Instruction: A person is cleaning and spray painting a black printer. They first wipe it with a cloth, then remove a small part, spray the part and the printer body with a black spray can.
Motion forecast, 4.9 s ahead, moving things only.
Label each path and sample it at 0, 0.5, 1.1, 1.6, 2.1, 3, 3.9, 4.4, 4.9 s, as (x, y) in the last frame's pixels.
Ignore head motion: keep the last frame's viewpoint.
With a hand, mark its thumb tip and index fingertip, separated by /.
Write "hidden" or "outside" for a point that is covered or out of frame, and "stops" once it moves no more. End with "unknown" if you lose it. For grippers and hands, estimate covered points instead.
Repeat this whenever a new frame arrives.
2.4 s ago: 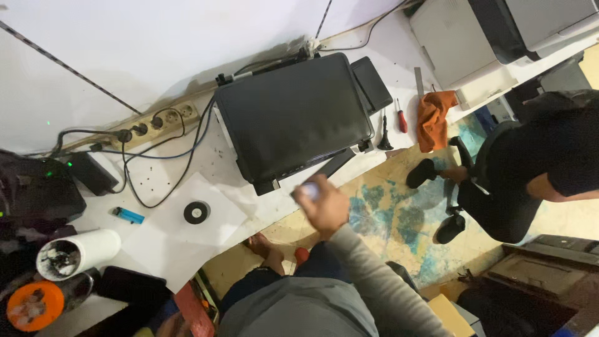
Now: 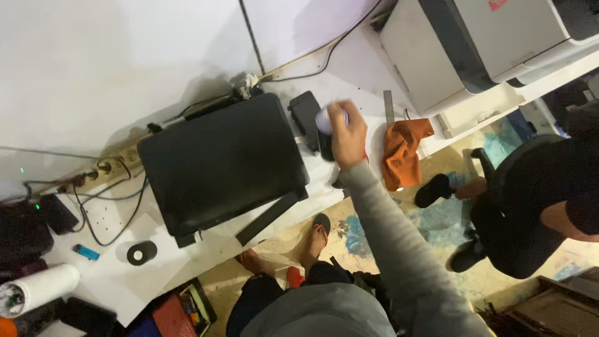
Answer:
black spray can: (327, 131) (333, 180) (365, 204) (355, 265) (296, 276) (265, 278) (312, 250) (251, 332) outside
flat black plastic strip: (268, 218) (268, 218) (268, 218) (279, 210) (268, 223) (270, 218) stops
right hand: (331, 108)/(330, 114) (327, 166)/(328, 166) (371, 187)/(365, 192) (350, 248)/(344, 248) (286, 266)/(293, 264) (252, 267)/(265, 266) (309, 239)/(316, 241) (247, 326)/(254, 315) (217, 333)/(226, 323)

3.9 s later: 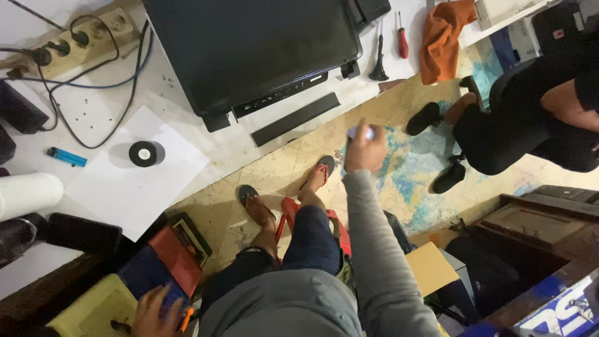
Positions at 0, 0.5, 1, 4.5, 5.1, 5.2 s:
black spray can: (361, 137) (303, 223) (289, 223) (415, 65) (303, 145) (270, 153)
left hand: (181, 301)/(170, 281) (206, 273)/(200, 283) (206, 266)/(201, 276) (261, 259)/(258, 248) (242, 237)/(238, 249) (228, 229)/(223, 240)
right hand: (364, 121)/(363, 130) (301, 215)/(301, 208) (280, 215)/(283, 209) (423, 43)/(410, 47) (295, 119)/(289, 134) (263, 124)/(257, 138)

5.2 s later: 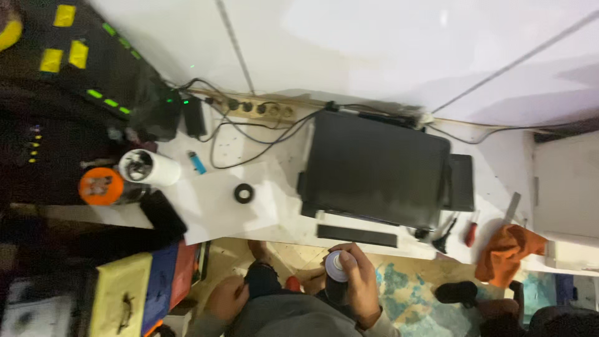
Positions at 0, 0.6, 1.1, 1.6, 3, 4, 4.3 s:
black spray can: (337, 274) (374, 291) (537, 206) (507, 190) (499, 187) stops
black printer scanner lid: (376, 168) (376, 168) (376, 168) (369, 171) (366, 171) (347, 146) (350, 145)
left hand: (249, 286)/(240, 293) (257, 175)/(261, 173) (401, 133)/(392, 124) (434, 113)/(408, 111) (443, 119)/(416, 119) unknown
right hand: (346, 253)/(333, 255) (411, 285)/(388, 268) (523, 195)/(553, 205) (491, 183)/(526, 188) (408, 232)/(390, 217) (355, 236)/(352, 237) (372, 234)/(365, 231)

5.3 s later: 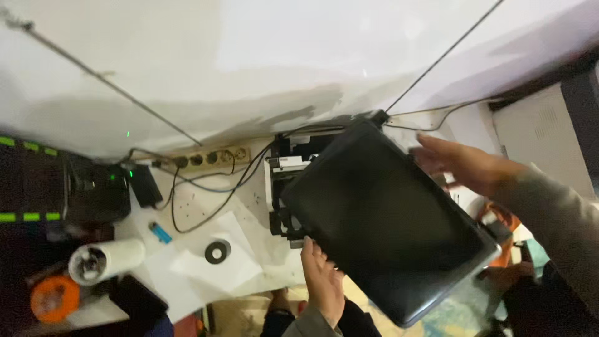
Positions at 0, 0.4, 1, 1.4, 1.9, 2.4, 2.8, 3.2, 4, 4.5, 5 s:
black spray can: (472, 171) (472, 171) (472, 171) (472, 171) (472, 171) (472, 171) (472, 171) (472, 171) (518, 186) (364, 336) outside
black printer scanner lid: (388, 223) (358, 196) (348, 189) (345, 190) (343, 191) (341, 188) (345, 185) (344, 192) stops
left hand: (306, 243)/(312, 245) (315, 262)/(328, 249) (332, 255)/(331, 244) (336, 254)/(331, 240) (329, 255)/(322, 238) (329, 255)/(327, 239) (325, 250)/(334, 240) (303, 266)/(324, 261) unknown
right hand: (424, 137)/(403, 157) (333, 122)/(340, 139) (305, 130)/(316, 140) (311, 128)/(319, 139) (311, 127)/(317, 139) (314, 128)/(319, 138) (329, 136)/(339, 130) (458, 204)/(441, 211) (490, 168)/(532, 175) outside/(367, 311) (373, 321)/(350, 314)

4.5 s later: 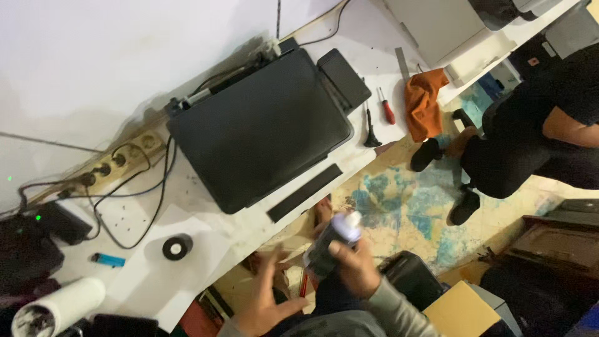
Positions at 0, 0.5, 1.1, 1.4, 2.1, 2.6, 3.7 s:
black spray can: (332, 244) (327, 263) (330, 244) (330, 268) (299, 260) (315, 305) (291, 260)
left hand: (304, 295)/(281, 244) (335, 277)/(302, 250) (335, 260)/(320, 249) (341, 268)/(322, 272) (271, 312)/(258, 305) (277, 302)/(264, 289) (262, 311)/(262, 295)
right hand: (336, 242)/(328, 222) (343, 230)/(323, 235) (341, 227)/(324, 231) (339, 258)/(324, 260) (293, 279)/(296, 263) (326, 287)/(312, 312) (286, 277)/(288, 262)

